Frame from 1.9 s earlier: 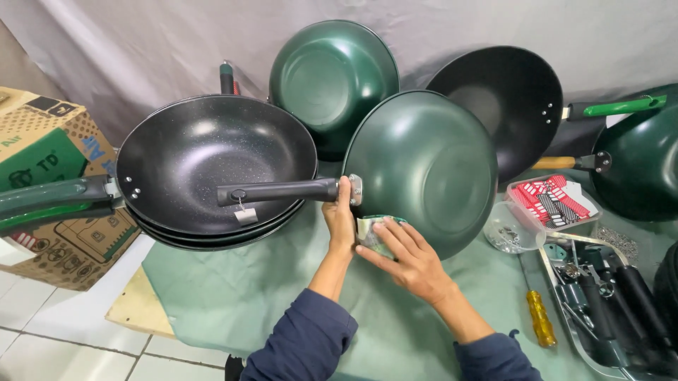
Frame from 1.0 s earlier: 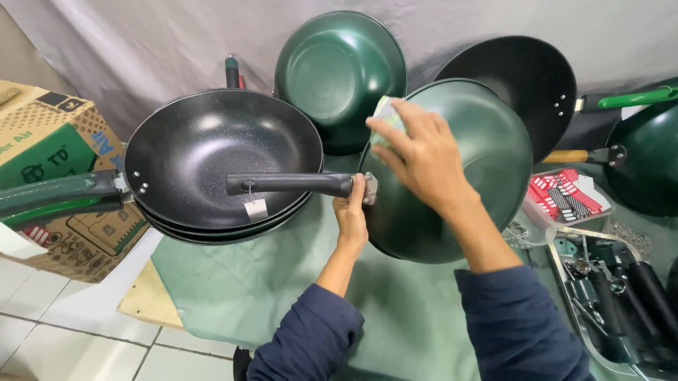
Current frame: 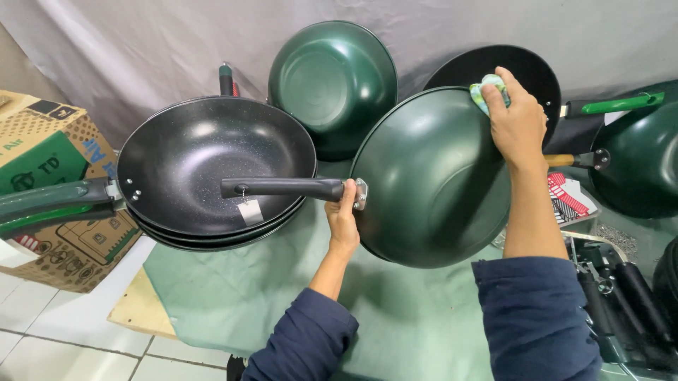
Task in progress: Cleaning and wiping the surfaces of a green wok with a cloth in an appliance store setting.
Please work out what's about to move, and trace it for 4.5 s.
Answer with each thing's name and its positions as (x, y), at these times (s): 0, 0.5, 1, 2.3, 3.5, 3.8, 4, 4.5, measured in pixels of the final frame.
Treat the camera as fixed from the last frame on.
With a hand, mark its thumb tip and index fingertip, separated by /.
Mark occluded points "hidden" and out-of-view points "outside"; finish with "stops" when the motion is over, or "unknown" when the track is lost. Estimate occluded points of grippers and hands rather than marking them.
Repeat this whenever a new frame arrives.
green wok with black handle: (432, 177) (433, 177) (436, 179) (416, 173) (406, 174) stops
green and white patterned cloth: (487, 94) (412, 163) (533, 146) (485, 188) (478, 209) (474, 209) (484, 210) (436, 221)
left hand: (350, 181)/(359, 196) (346, 179)/(357, 194) (350, 178)/(361, 193) (336, 176)/(346, 186) (332, 177)/(337, 180) stops
right hand: (488, 86)/(495, 71) (401, 185)/(403, 161) (535, 144)/(553, 129) (473, 202)/(485, 185) (464, 223)/(474, 206) (461, 225)/(466, 210) (477, 221)/(485, 206) (422, 239)/(419, 230)

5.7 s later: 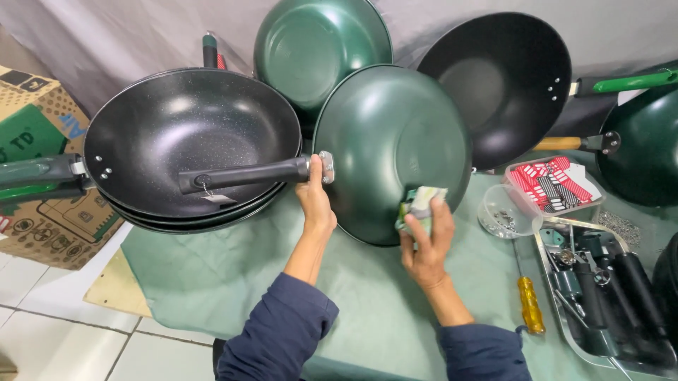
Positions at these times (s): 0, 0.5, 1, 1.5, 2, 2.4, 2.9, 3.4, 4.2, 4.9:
green wok with black handle: (392, 156) (390, 157) (401, 153) (407, 152) (400, 152) (404, 153) (414, 155) (422, 155) (434, 161) (441, 163)
green and white patterned cloth: (421, 208) (436, 204) (406, 216) (382, 136) (360, 188) (337, 120) (405, 61) (328, 112) (474, 66) (464, 65)
left hand: (317, 155)/(322, 161) (314, 157)/(321, 162) (323, 157)/(332, 165) (327, 158)/(336, 170) (324, 155)/(333, 170) (323, 160)/(335, 170) (329, 162)/(337, 175) (330, 164)/(335, 181) (337, 158)/(345, 185) (327, 146)/(334, 141)
right hand: (404, 229)/(407, 215) (421, 221)/(428, 205) (384, 238)/(381, 230) (371, 167)/(355, 153) (355, 219)/(331, 211) (313, 156)/(309, 137) (402, 55)/(395, 42) (316, 139)/(311, 137) (481, 41)/(467, 52) (472, 40)/(462, 50)

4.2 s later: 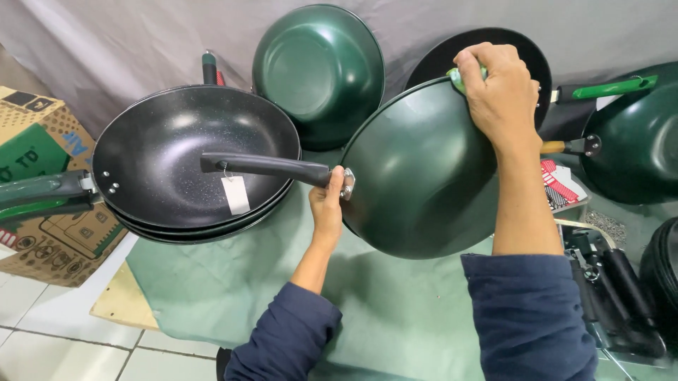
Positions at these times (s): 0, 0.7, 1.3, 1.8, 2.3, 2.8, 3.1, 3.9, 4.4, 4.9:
green wok with black handle: (429, 167) (436, 169) (440, 173) (422, 171) (431, 173) (428, 169) (418, 164) (426, 165) (443, 162) (441, 164)
green and white patterned cloth: (462, 79) (453, 79) (445, 80) (521, 104) (510, 143) (535, 178) (493, 198) (511, 185) (511, 187) (510, 176)
left hand: (338, 167)/(347, 193) (331, 156)/(337, 151) (428, 75)/(409, 105) (394, 81)/(391, 95) (399, 86)/(395, 98) (398, 80)/(394, 93) (384, 76)/(381, 88) (396, 79)/(388, 87) (408, 84)/(398, 91) (399, 90)/(392, 98)
right hand: (467, 57)/(455, 67) (459, 57)/(451, 65) (449, 62)/(441, 65) (534, 101)/(535, 80) (488, 164)/(501, 138) (541, 186)/(546, 168) (502, 196)/(504, 180) (503, 200)/(518, 181) (497, 202)/(505, 185) (490, 191)/(495, 175)

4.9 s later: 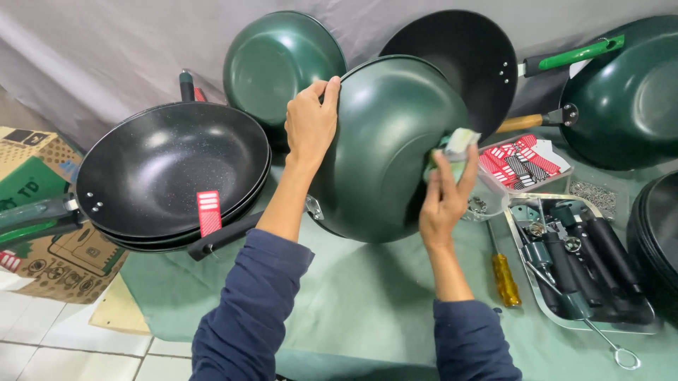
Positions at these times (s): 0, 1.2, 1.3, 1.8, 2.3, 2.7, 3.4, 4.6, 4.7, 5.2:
green wok with black handle: (389, 149) (381, 137) (378, 137) (376, 140) (379, 137) (380, 137) (377, 137) (370, 136) stops
green and white patterned cloth: (453, 153) (402, 84) (390, 77) (383, 50) (379, 66) (472, 107) (469, 140) (404, 181) (363, 195) (427, 179)
left hand: (333, 83)/(335, 91) (306, 102)/(314, 110) (303, 98)/(305, 124) (300, 101)/(300, 130) (328, 68)/(331, 77) (327, 71)/(333, 78) (326, 68)/(331, 77) (318, 70)/(322, 77) stops
right hand: (438, 171)/(438, 154) (394, 105)/(382, 91) (371, 108)/(361, 93) (377, 67)/(365, 59) (367, 87)/(360, 76) (479, 112)/(475, 99) (470, 147)/(474, 130) (389, 201)/(386, 183) (350, 224)/(336, 212) (410, 198)/(410, 179)

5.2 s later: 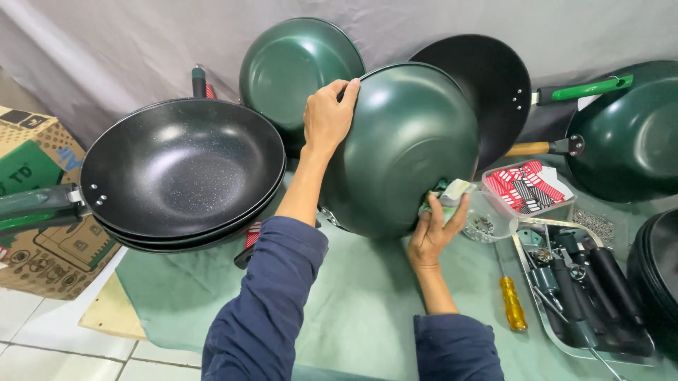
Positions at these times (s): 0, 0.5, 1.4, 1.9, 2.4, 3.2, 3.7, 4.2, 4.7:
green and white patterned cloth: (447, 198) (397, 206) (431, 85) (365, 177) (360, 184) (356, 182) (448, 102) (492, 124) (480, 162)
right hand: (428, 215)/(430, 196) (379, 231)/(367, 219) (419, 109)/(408, 88) (348, 201)/(334, 188) (340, 210)/(326, 196) (340, 205)/(324, 192) (422, 124)/(426, 99) (486, 130)/(492, 113) (467, 172)/(482, 153)

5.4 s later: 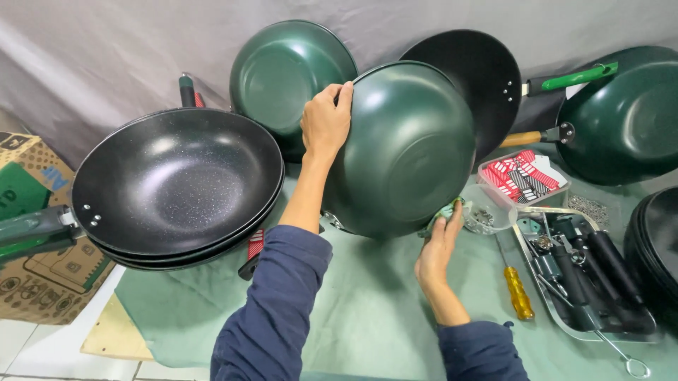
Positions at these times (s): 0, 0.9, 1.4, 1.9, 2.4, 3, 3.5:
green wok with black handle: (398, 149) (402, 149) (402, 152) (404, 152) (410, 159) (420, 176) (437, 228)
green and white patterned cloth: (444, 216) (385, 224) (407, 220) (391, 129) (390, 87) (521, 100) (522, 150)
left hand: (348, 85)/(350, 93) (350, 88)/(352, 103) (352, 88)/(353, 105) (347, 90)/(348, 113) (355, 100)/(360, 111) (383, 135)/(388, 133) (425, 223)/(421, 220)
right hand: (446, 216)/(464, 202) (375, 249)/(361, 237) (388, 246)/(382, 233) (380, 162)/(361, 142) (377, 117)/(365, 103) (504, 94)/(503, 94) (533, 149)/(524, 143)

